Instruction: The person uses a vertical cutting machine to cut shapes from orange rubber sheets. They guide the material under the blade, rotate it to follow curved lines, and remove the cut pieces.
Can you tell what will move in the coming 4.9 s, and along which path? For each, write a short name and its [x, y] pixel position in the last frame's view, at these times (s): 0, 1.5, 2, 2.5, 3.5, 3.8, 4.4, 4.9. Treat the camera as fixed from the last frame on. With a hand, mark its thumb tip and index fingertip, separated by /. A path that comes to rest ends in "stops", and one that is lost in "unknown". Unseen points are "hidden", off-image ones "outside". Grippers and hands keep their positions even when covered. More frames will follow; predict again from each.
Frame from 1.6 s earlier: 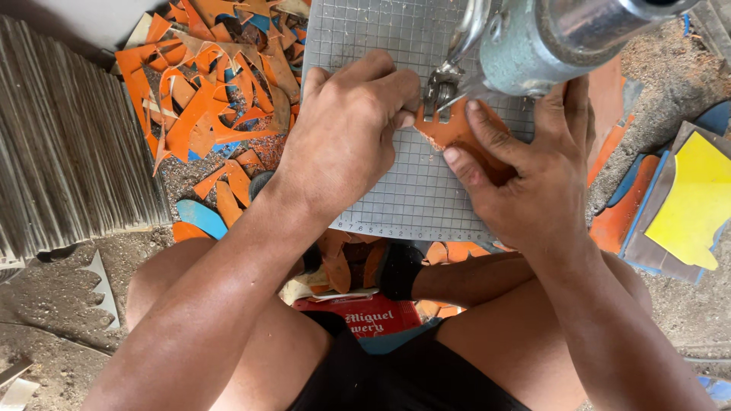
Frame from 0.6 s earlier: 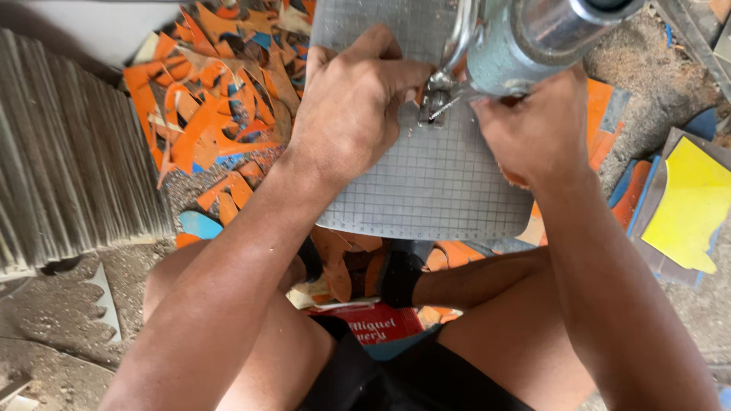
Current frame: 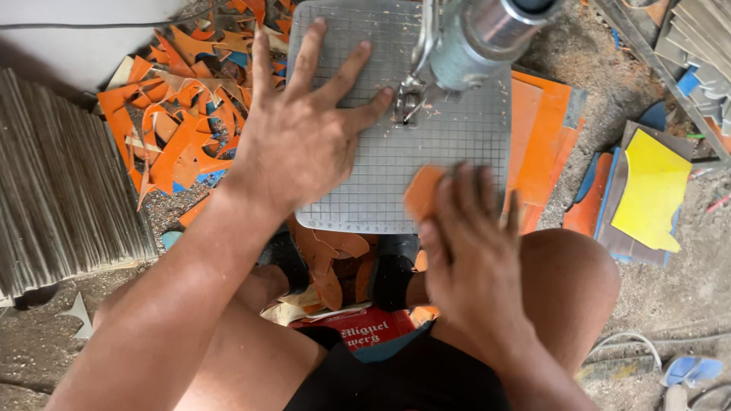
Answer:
large orange rubber sheet: hidden hidden [459, 90] [635, 88] [317, 179] [329, 156] [334, 111] [341, 100]
left hand: [343, 118]/[386, 94] [264, 28]/outside [299, 123]/[270, 72] [307, 79]/[268, 37] [270, 197]/[236, 165] [388, 257]/[320, 158] [403, 207]/[344, 104] [394, 200]/[353, 83]
right hand: [428, 221]/[442, 177] outside [446, 92]/[435, 110] [663, 145]/[666, 135] [435, 253]/[423, 227] [452, 215]/[431, 205] [445, 191]/[430, 180] [432, 187]/[424, 176]

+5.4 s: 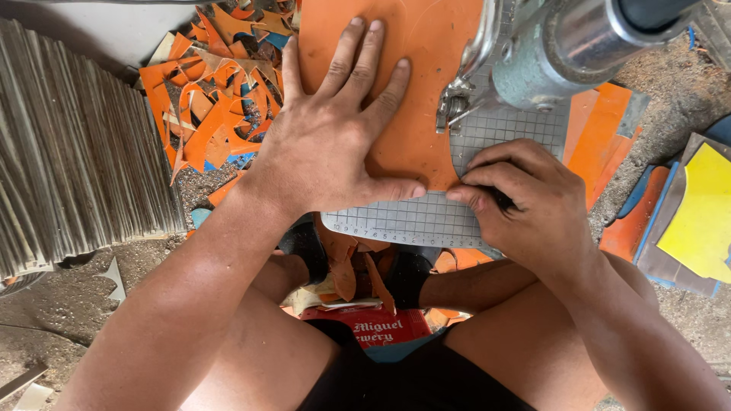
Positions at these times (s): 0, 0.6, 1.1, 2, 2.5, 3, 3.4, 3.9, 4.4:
large orange rubber sheet: [388, 86] [395, 75] [399, 68] [377, 60] [349, 75] [337, 87] stops
left hand: [421, 196]/[400, 66] [421, 183]/[404, 54] [422, 175]/[405, 39] [429, 159]/[389, 23] [408, 158]/[381, 71] [420, 158]/[376, 77] [426, 150]/[379, 72] [429, 138]/[388, 68] [430, 131]/[423, 64]
right hand: [450, 192]/[466, 178] [452, 176]/[468, 169] [453, 162]/[471, 156] [472, 138]/[479, 130] [476, 120]/[480, 115] [490, 100]/[506, 76] [507, 94]/[525, 68] [512, 74]/[520, 50] [528, 60]/[527, 36]

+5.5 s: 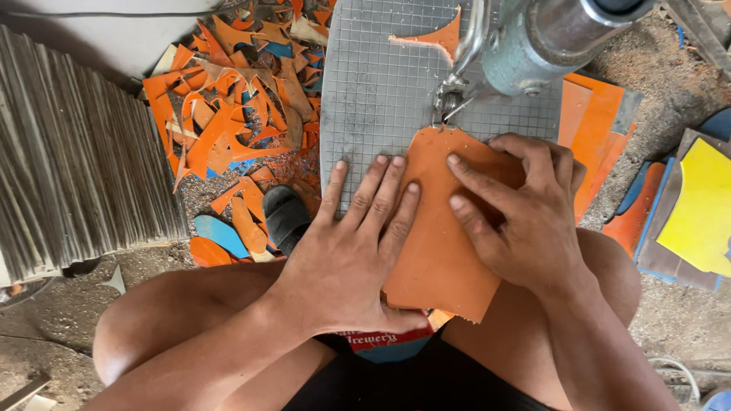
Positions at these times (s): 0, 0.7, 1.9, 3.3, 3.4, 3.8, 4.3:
large orange rubber sheet: [448, 223] [444, 219] [435, 203] [437, 176] [438, 176] [443, 165] [452, 152]
left hand: [431, 324]/[406, 185] [433, 314]/[404, 179] [414, 290]/[409, 161] [416, 257]/[411, 126] [416, 255]/[412, 124] [424, 248]/[414, 115] [442, 238]/[417, 107]
right hand: [455, 203]/[454, 166] [459, 182]/[456, 156] [479, 153]/[475, 141] [490, 126]/[492, 101] [488, 121]/[490, 107] [494, 115]/[490, 79] [488, 95]/[487, 67]

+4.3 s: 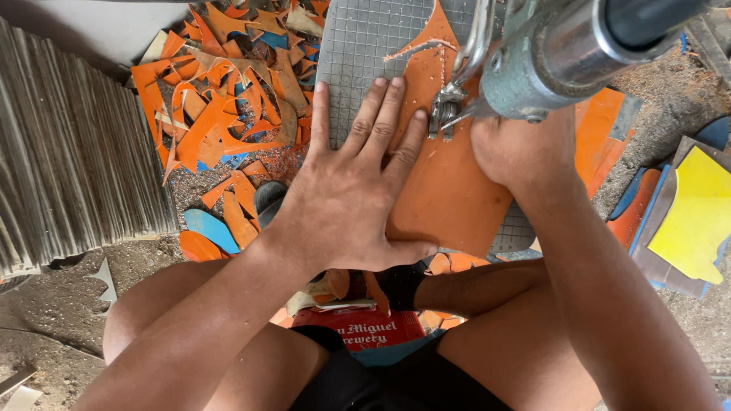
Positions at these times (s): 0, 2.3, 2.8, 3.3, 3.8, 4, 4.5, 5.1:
large orange rubber sheet: [448, 160] [468, 94] [459, 98] [450, 88] [441, 78] [435, 75] [421, 68] [403, 58]
left hand: [434, 249]/[414, 113] [479, 188]/[415, 38] [387, 186]/[383, 129] [392, 182]/[391, 130] [401, 176]/[390, 123] [405, 172]/[389, 122] [414, 165]/[388, 115] [414, 162]/[385, 118]

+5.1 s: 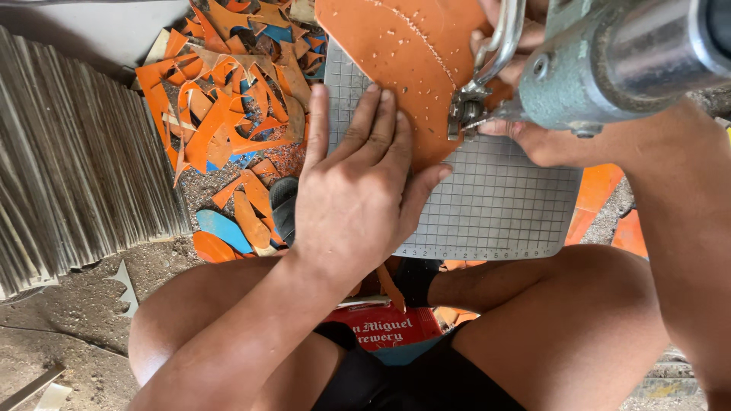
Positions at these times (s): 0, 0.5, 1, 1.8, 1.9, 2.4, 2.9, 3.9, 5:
large orange rubber sheet: [417, 51] [394, 47] [386, 54] [339, 86] [336, 100] [334, 116] [332, 101] [332, 78] outside
left hand: [432, 164]/[398, 118] [412, 153]/[394, 117] [417, 154]/[395, 139] [438, 164]/[419, 101] [434, 170]/[414, 118] [417, 184]/[418, 153] [422, 166]/[423, 138] [429, 136]/[427, 108] [359, 116]/[394, 98]
right hand: [499, 128]/[502, 91] [496, 111]/[497, 78] [489, 100]/[496, 64] [467, 174]/[482, 135] [473, 164]/[481, 131] [495, 141]/[488, 125] [492, 127]/[491, 117] [520, 94]/[510, 90] [509, 70]/[502, 28]

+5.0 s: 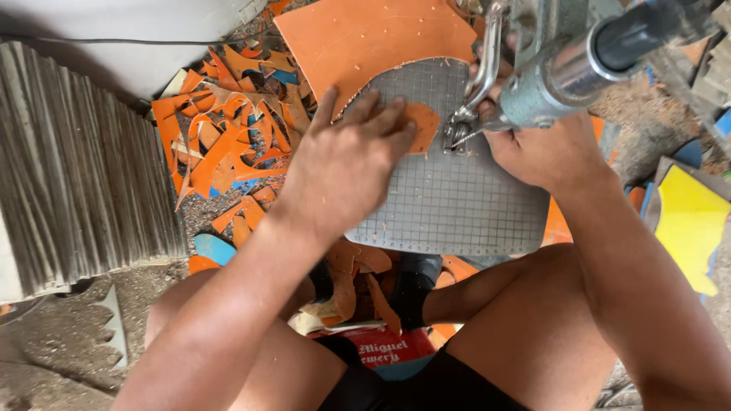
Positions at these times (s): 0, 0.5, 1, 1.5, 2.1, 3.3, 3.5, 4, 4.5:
large orange rubber sheet: [371, 40] [496, 113] [490, 167] [485, 145] [485, 142] [486, 132] [486, 129] [487, 132] [490, 147]
curved orange rubber offcut: [411, 126] [383, 215] [356, 299] stops
left hand: [370, 135]/[399, 122] [428, 246]/[430, 224] [397, 218]/[414, 209] [401, 202]/[423, 194] [402, 197]/[419, 199] [425, 168]/[423, 159] [426, 161]/[426, 152] [426, 153]/[417, 130] [426, 131]/[416, 108]
right hand: [489, 103]/[482, 72] [452, 249]/[460, 226] [455, 242]/[490, 132] [463, 227]/[478, 114] [464, 229]/[476, 110] [464, 205]/[483, 116] [468, 202]/[486, 105] [455, 195]/[487, 115] [456, 185]/[499, 106]

